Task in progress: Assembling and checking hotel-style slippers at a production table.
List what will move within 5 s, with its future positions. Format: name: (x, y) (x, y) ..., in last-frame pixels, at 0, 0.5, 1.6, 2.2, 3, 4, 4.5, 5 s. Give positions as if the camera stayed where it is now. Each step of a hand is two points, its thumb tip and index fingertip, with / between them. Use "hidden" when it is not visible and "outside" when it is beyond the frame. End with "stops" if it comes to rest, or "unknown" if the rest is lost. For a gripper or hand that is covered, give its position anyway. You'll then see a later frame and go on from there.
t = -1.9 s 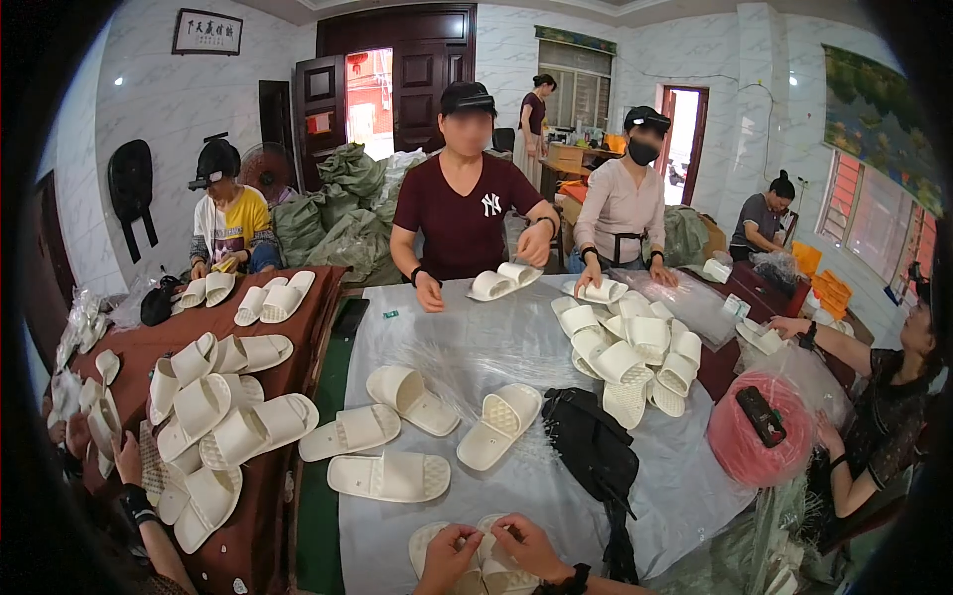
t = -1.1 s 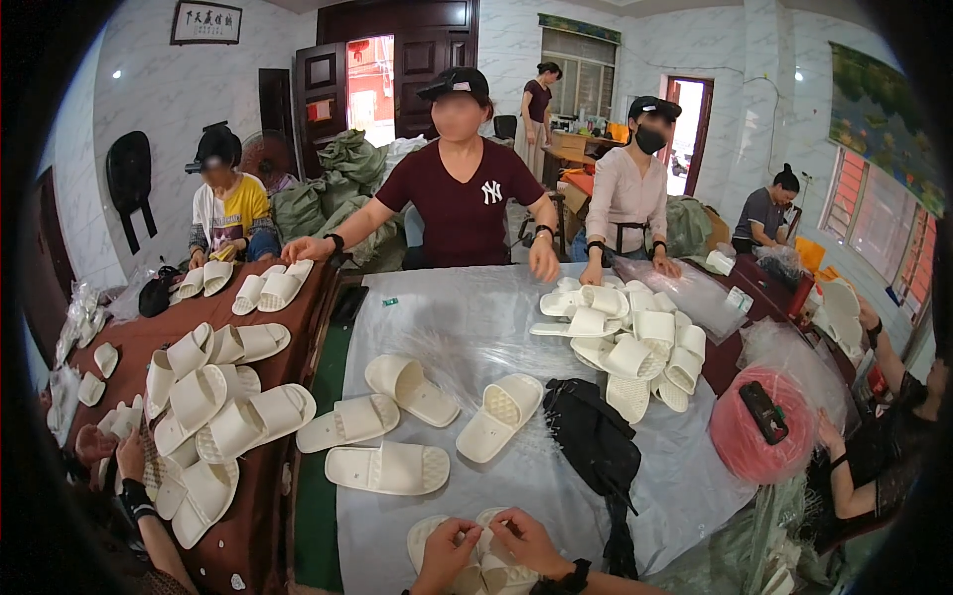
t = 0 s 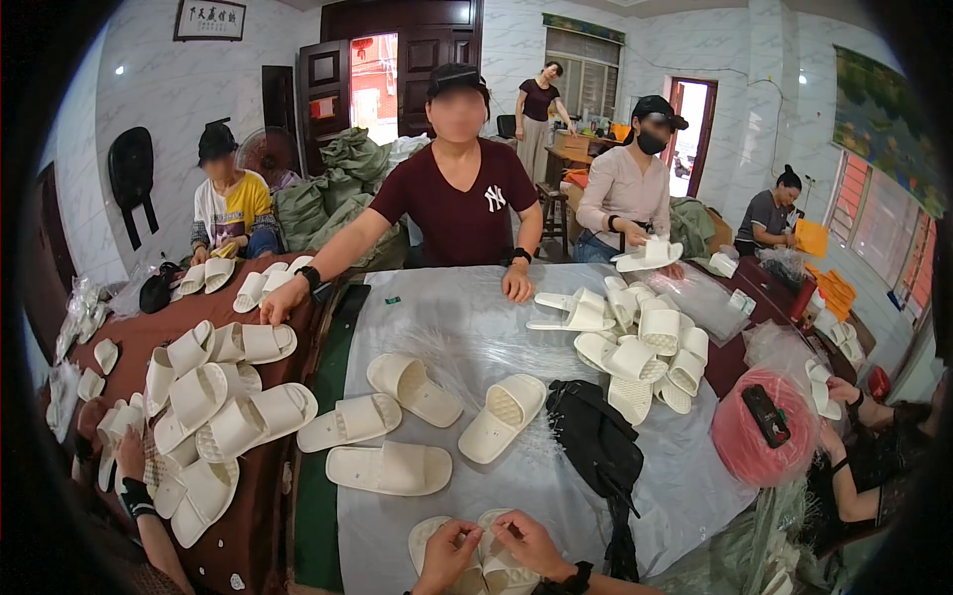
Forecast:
pair of white slippers: (476, 559) (476, 559) (476, 559) (476, 559) (476, 559) (476, 559) (476, 559) (509, 576)
left hand: (481, 533)/(479, 532) (479, 532)/(478, 532) (483, 535)/(479, 531) (483, 534)/(479, 531) (482, 533)/(478, 530) (483, 533)/(479, 530) (479, 533)/(475, 531) (423, 534)/(415, 521)
right hand: (496, 529)/(497, 525) (498, 529)/(498, 524) (502, 527)/(502, 524) (500, 529)/(500, 525) (500, 530)/(500, 525) (501, 528)/(501, 524) (498, 528)/(500, 523) (544, 531)/(543, 524)

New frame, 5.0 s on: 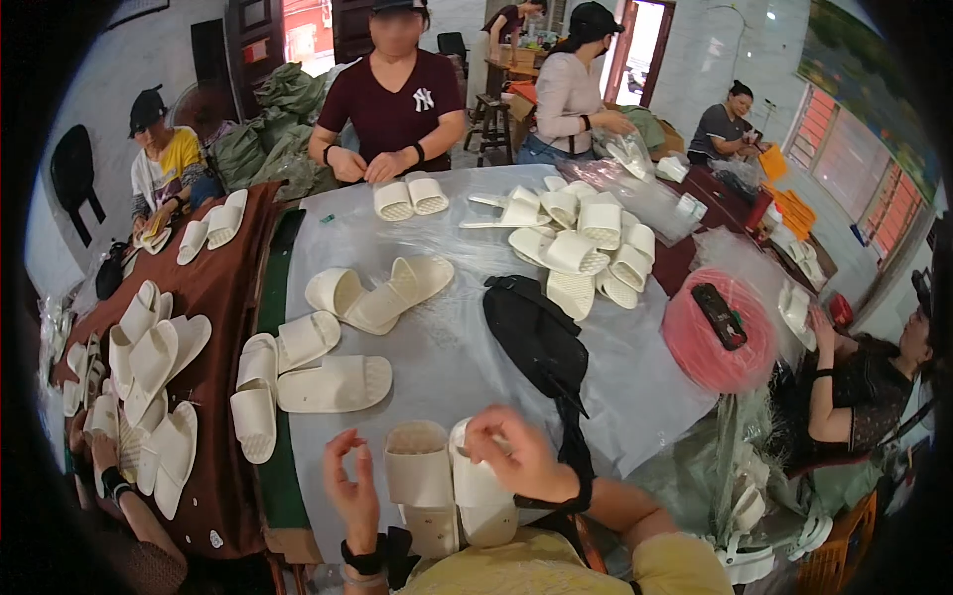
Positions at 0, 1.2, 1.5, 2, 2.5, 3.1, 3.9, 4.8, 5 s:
pair of white slippers: (451, 488) (646, 269) stops
white slide slipper: (334, 384) (380, 441) (397, 457) (425, 449) (491, 455) (486, 460) (471, 467) stops
white slide slipper: (299, 344) (299, 344) (299, 344) (342, 376) (393, 450) (410, 472) stops
left hand: (364, 450)/(355, 437) (403, 455)/(394, 435) (400, 479)/(399, 462) (340, 393)/(315, 373) (413, 472)/(399, 454) (442, 513)/(432, 482) (441, 508)/(436, 495) (452, 449)/(473, 450) (370, 418)/(388, 409)
right hand: (477, 433)/(474, 425) (493, 485)/(477, 457) (482, 479)/(481, 424) (435, 434)/(428, 392) (518, 446)/(511, 398) (511, 459)/(514, 417) (473, 363)/(477, 346) (537, 553)/(529, 549) (568, 551)/(563, 548)

